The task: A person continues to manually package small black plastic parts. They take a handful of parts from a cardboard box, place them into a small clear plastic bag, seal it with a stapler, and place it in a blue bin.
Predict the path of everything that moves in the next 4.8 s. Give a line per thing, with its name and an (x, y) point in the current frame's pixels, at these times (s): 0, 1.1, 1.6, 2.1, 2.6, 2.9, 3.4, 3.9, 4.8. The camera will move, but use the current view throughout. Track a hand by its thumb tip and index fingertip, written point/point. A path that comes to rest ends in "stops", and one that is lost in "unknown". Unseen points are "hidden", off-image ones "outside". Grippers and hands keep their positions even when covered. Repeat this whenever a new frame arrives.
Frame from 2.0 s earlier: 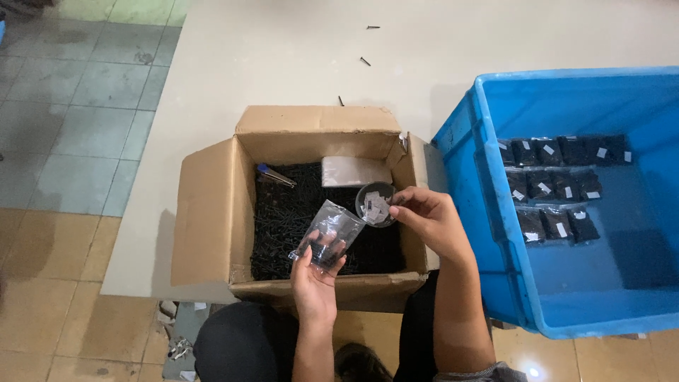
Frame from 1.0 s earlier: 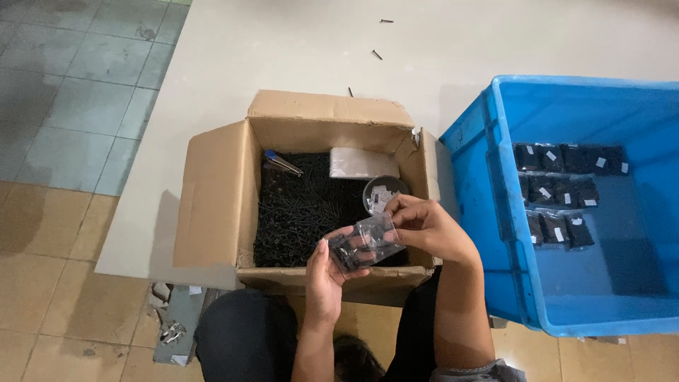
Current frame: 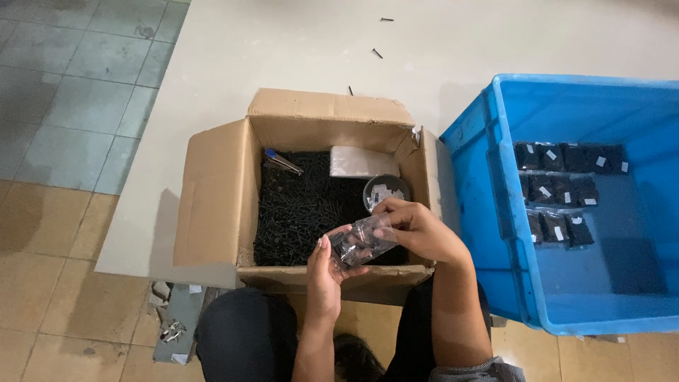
clear plastic bag of black screws: (361, 241) (354, 236) (352, 236) (351, 232) (350, 230) (353, 233) (359, 234) (356, 235) (351, 226)
left hand: (324, 238)/(349, 228) (325, 239)/(340, 224) (321, 238)/(336, 224) (325, 238)/(337, 221) (321, 241)/(337, 221) (324, 240)/(342, 222) (319, 238)/(353, 227) (319, 237)/(348, 223) (340, 239)/(345, 222)
right hand: (374, 234)/(367, 238) (384, 244)/(373, 253) (372, 255)/(357, 249) (384, 229)/(365, 228) (384, 226)/(364, 228) (376, 239)/(348, 233) (390, 232)/(360, 232) (383, 239)/(351, 235) (372, 237)/(372, 238)

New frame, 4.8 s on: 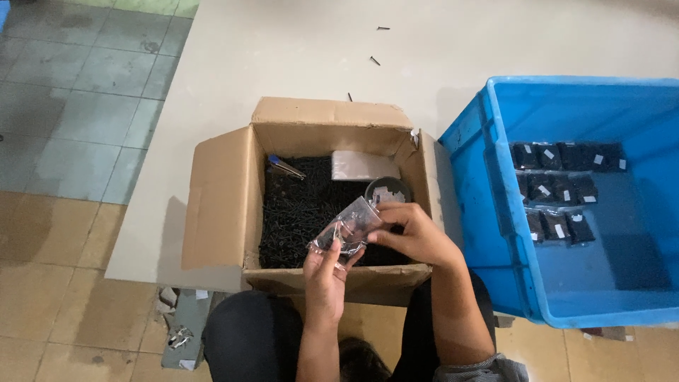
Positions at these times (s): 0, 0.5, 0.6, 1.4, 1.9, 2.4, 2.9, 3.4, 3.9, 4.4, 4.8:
clear plastic bag of black screws: (347, 228) (324, 223) (319, 225) (366, 159) (381, 154) (391, 150) (396, 152) stops
left hand: (337, 241)/(342, 225) (325, 242)/(319, 233) (321, 242)/(317, 233) (377, 192)/(364, 167) (392, 189)/(383, 164) (400, 182)/(389, 156) (398, 183)/(390, 160) (399, 179)/(391, 163) (395, 173)/(391, 165) (396, 175)/(390, 172) (398, 182)/(391, 167)
right hand: (366, 237)/(367, 239) (358, 241)/(351, 208) (339, 259)/(332, 236) (381, 202)/(381, 184) (394, 180)/(397, 183) (403, 177)/(405, 186) (399, 177)/(405, 185) (397, 176)/(406, 183) (398, 172)/(407, 184) (400, 171)/(410, 186) (397, 174)/(404, 182)

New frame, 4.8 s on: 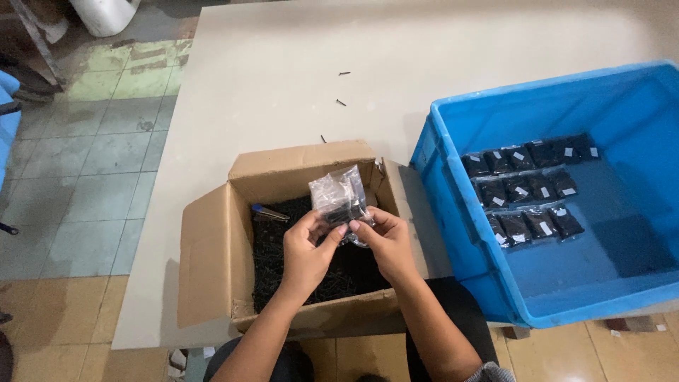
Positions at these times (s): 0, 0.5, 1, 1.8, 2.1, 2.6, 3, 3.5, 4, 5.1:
clear plastic bag of black screws: (341, 202) (330, 199) (333, 201) (337, 198) (340, 201) (344, 203) (346, 206) (353, 210) (345, 205) (350, 208)
left hand: (347, 227)/(340, 214) (339, 219)/(331, 212) (345, 220)/(337, 212) (348, 224)/(340, 213) (350, 225)/(343, 214) (354, 225)/(346, 225) (356, 226)/(345, 230) (357, 230)/(350, 225) (345, 221)/(340, 224) (348, 220)/(344, 219)
right hand: (344, 220)/(353, 227) (348, 222)/(351, 227) (352, 221)/(353, 227) (348, 221)/(352, 225) (350, 218)/(355, 222) (349, 218)/(354, 221) (354, 219)/(358, 222) (361, 224)/(362, 224) (344, 218)/(351, 225) (347, 218)/(355, 224)

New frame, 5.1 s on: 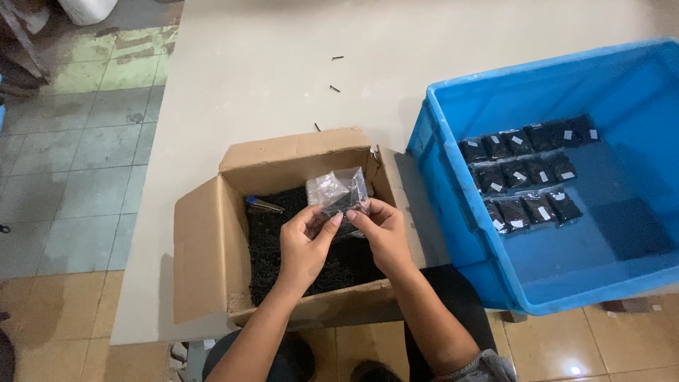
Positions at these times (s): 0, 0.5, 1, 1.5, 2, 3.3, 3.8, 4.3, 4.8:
clear plastic bag of black screws: (343, 201) (341, 202) (343, 203) (341, 204) (344, 207) (349, 206) (346, 207) (345, 207) (337, 216)
left hand: (342, 213)/(337, 213) (342, 212)/(340, 222) (335, 212)/(335, 226) (333, 209)/(330, 228) (335, 213)/(337, 219) (340, 216)/(342, 219) (334, 215)/(334, 212) (329, 211)/(333, 205) (321, 209)/(340, 208)
right hand: (340, 211)/(348, 218) (339, 213)/(344, 212) (338, 209)/(348, 217) (333, 216)/(347, 223) (331, 231)/(340, 220) (345, 214)/(344, 212) (338, 215)/(342, 211) (345, 209)/(359, 201) (341, 227)/(343, 207)

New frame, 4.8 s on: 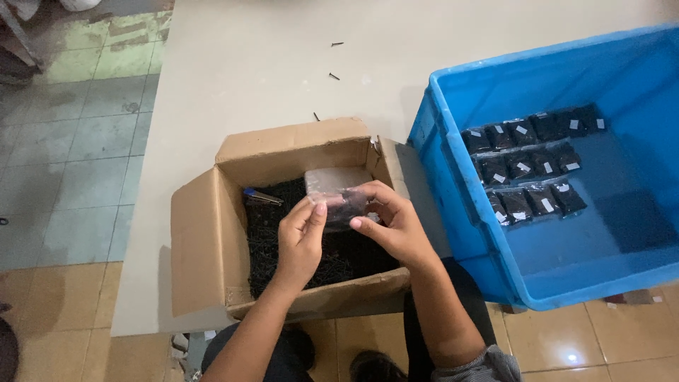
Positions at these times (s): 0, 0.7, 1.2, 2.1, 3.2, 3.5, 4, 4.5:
clear plastic bag of black screws: (339, 209) (343, 209) (345, 203) (354, 201) (345, 207) (347, 206) (334, 197) (346, 211)
left hand: (323, 202)/(343, 201) (355, 228)/(343, 195) (334, 213)/(342, 203) (340, 225)/(340, 202) (343, 224)/(339, 207) (343, 221)/(342, 200) stops
right hand: (344, 221)/(346, 199) (346, 217)/(344, 217) (355, 214)/(359, 217) (341, 222)/(348, 215) (347, 218)/(352, 213) (350, 218)/(353, 211) (348, 221)/(349, 205) (362, 204)/(357, 205)

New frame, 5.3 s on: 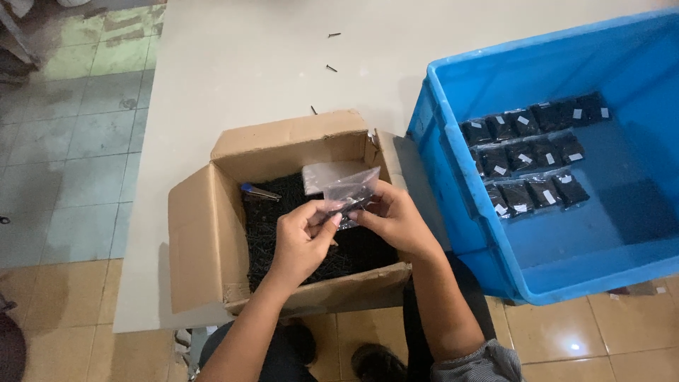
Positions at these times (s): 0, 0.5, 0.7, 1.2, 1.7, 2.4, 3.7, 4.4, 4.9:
clear plastic bag of black screws: (349, 197) (348, 195) (347, 200) (348, 194) (330, 184) (339, 186) (329, 187) (347, 202) (343, 202)
left hand: (339, 220)/(342, 207) (342, 225)/(336, 210) (335, 222)/(333, 208) (341, 216)/(333, 194) (311, 205)/(306, 185) (308, 204)/(310, 187) (316, 203)/(314, 182) (330, 206)/(333, 183) (329, 205)/(332, 183)
right hand: (347, 216)/(344, 199) (349, 215)/(351, 205) (342, 217)/(340, 205) (335, 208)/(342, 199) (330, 204)/(332, 198) (334, 203)/(338, 195) (347, 212)/(353, 170) (359, 218)/(355, 217) (378, 204)/(364, 203)

